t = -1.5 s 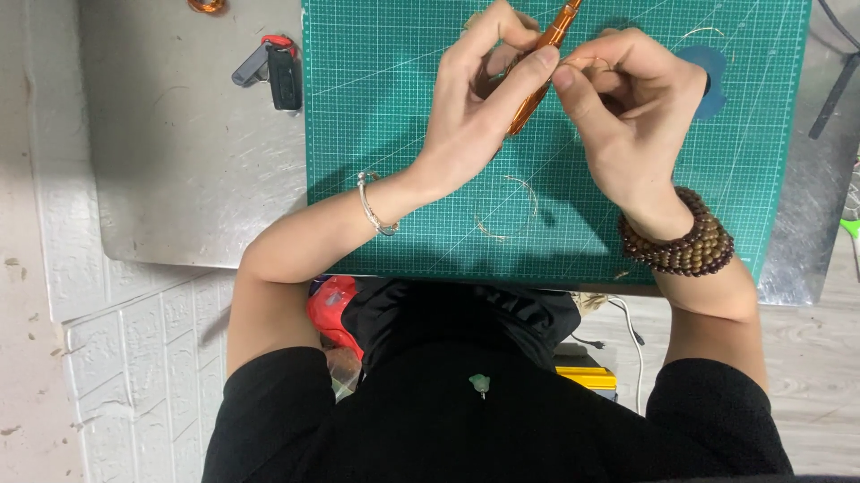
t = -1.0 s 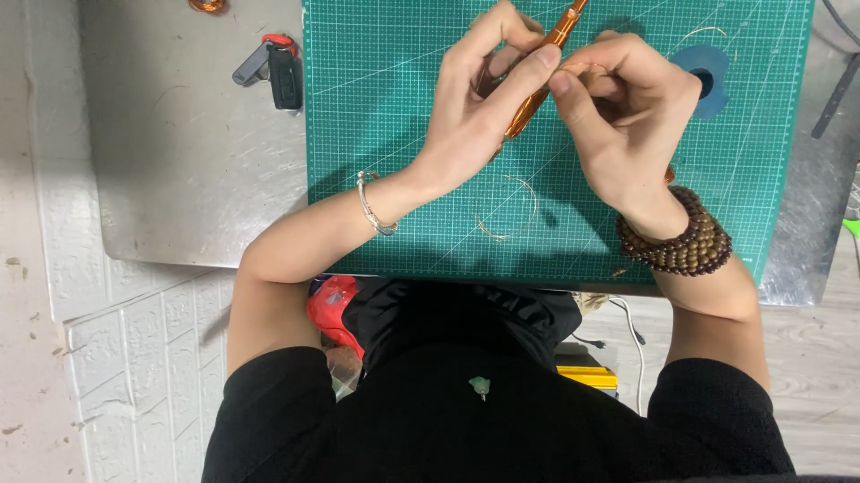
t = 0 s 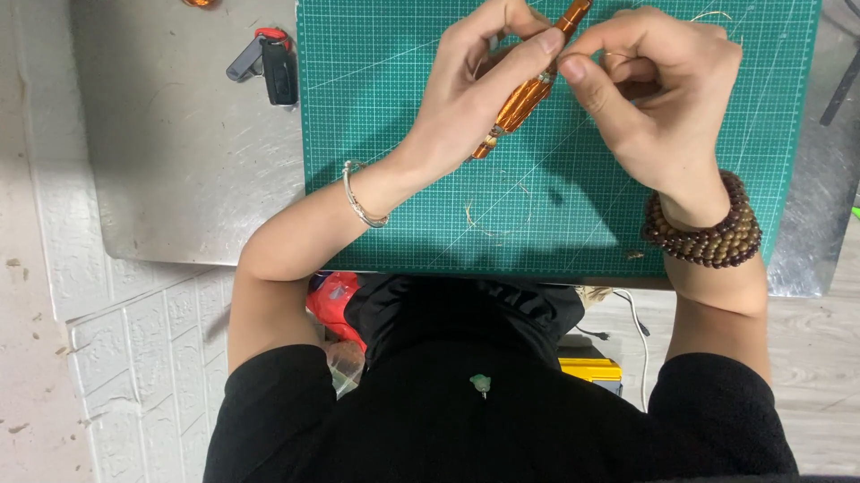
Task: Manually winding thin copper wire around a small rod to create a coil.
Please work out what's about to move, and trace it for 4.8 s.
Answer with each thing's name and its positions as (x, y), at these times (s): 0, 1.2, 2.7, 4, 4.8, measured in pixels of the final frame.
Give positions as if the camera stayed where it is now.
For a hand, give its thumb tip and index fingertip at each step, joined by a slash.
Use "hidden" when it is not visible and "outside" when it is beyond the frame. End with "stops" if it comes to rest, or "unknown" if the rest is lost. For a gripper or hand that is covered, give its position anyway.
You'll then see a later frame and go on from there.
copper wire-wrapped rod: (533, 83) (520, 67) (512, 72) (474, 97) (468, 116)
thin copper wire strand: (570, 56) (565, 44) (561, 50) (494, 99) hidden
left hand: (556, 39)/(549, 60) (532, 12)/(544, 16) (535, 28)/(542, 29) (485, 71)/(493, 72) (481, 90)/(488, 91)
right hand: (560, 53)/(572, 62) (553, 45)/(553, 45) (562, 37)/(561, 47) (724, 374)/(660, 261) (778, 445)/(724, 371)

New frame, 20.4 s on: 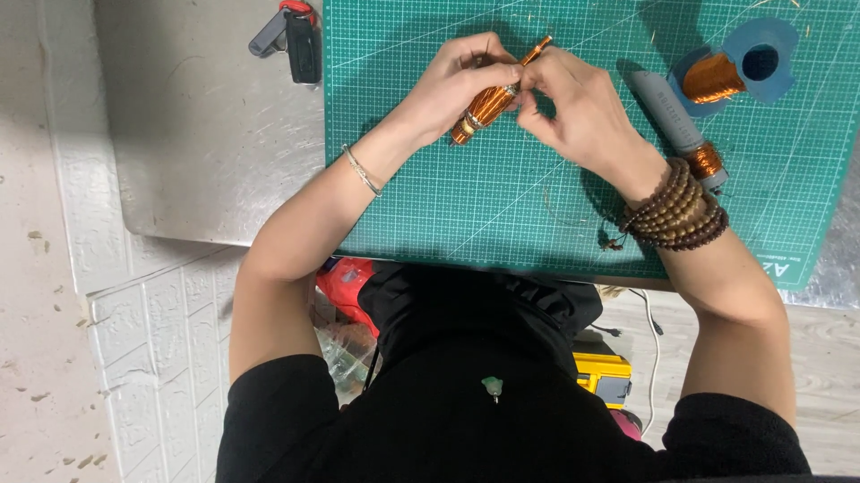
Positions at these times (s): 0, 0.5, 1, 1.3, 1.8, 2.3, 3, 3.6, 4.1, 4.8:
copper wire-wrapped rod: (500, 91) (499, 92) (498, 93) (498, 93) (500, 95) (499, 96) (498, 93) (508, 83) (521, 78) (519, 72)
thin copper wire strand: (523, 86) (522, 85) (520, 86) (568, 67) (607, 175) (626, 116) (534, 89) (534, 104) (531, 104) (547, 103)
left hand: (524, 72)/(510, 78) (523, 70)/(509, 80) (524, 71)/(510, 81) (523, 71)/(510, 80) (522, 72)/(516, 77) (522, 74)/(511, 80) (525, 73)/(512, 80) (522, 70)/(521, 42) (532, 77)/(549, 76) (550, 94)/(535, 96)
right hand: (517, 94)/(527, 89) (525, 87)/(522, 91) (524, 90)/(521, 94) (571, 56)/(572, 65) (622, 181)/(629, 201) (652, 114)/(653, 127) (534, 90)/(534, 88) (532, 107)/(530, 107) (531, 103)/(531, 119) (540, 104)/(540, 107)

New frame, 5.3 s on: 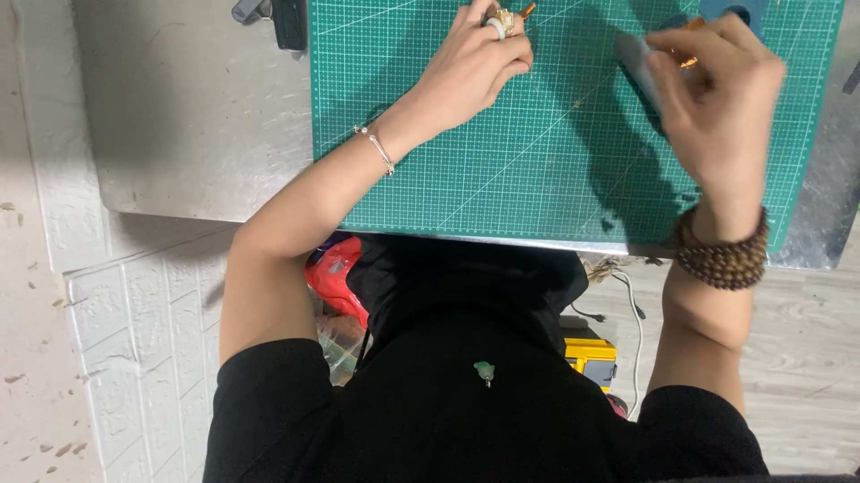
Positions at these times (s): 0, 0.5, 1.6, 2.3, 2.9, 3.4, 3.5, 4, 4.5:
thin copper wire strand: (580, 99) (545, 70) (543, 70) (566, 153) (561, 149) (538, 61) (538, 60) (530, 53) (542, 68)
right hand: (655, 49)/(651, 40) (591, 2)/(560, 9) (598, 115)/(627, 45) (691, 30)/(695, 24) (611, 21)/(585, 19) (559, 64)/(545, 57) (551, 27)/(547, 55) (530, 31)/(530, 63) (545, 65)/(558, 54)

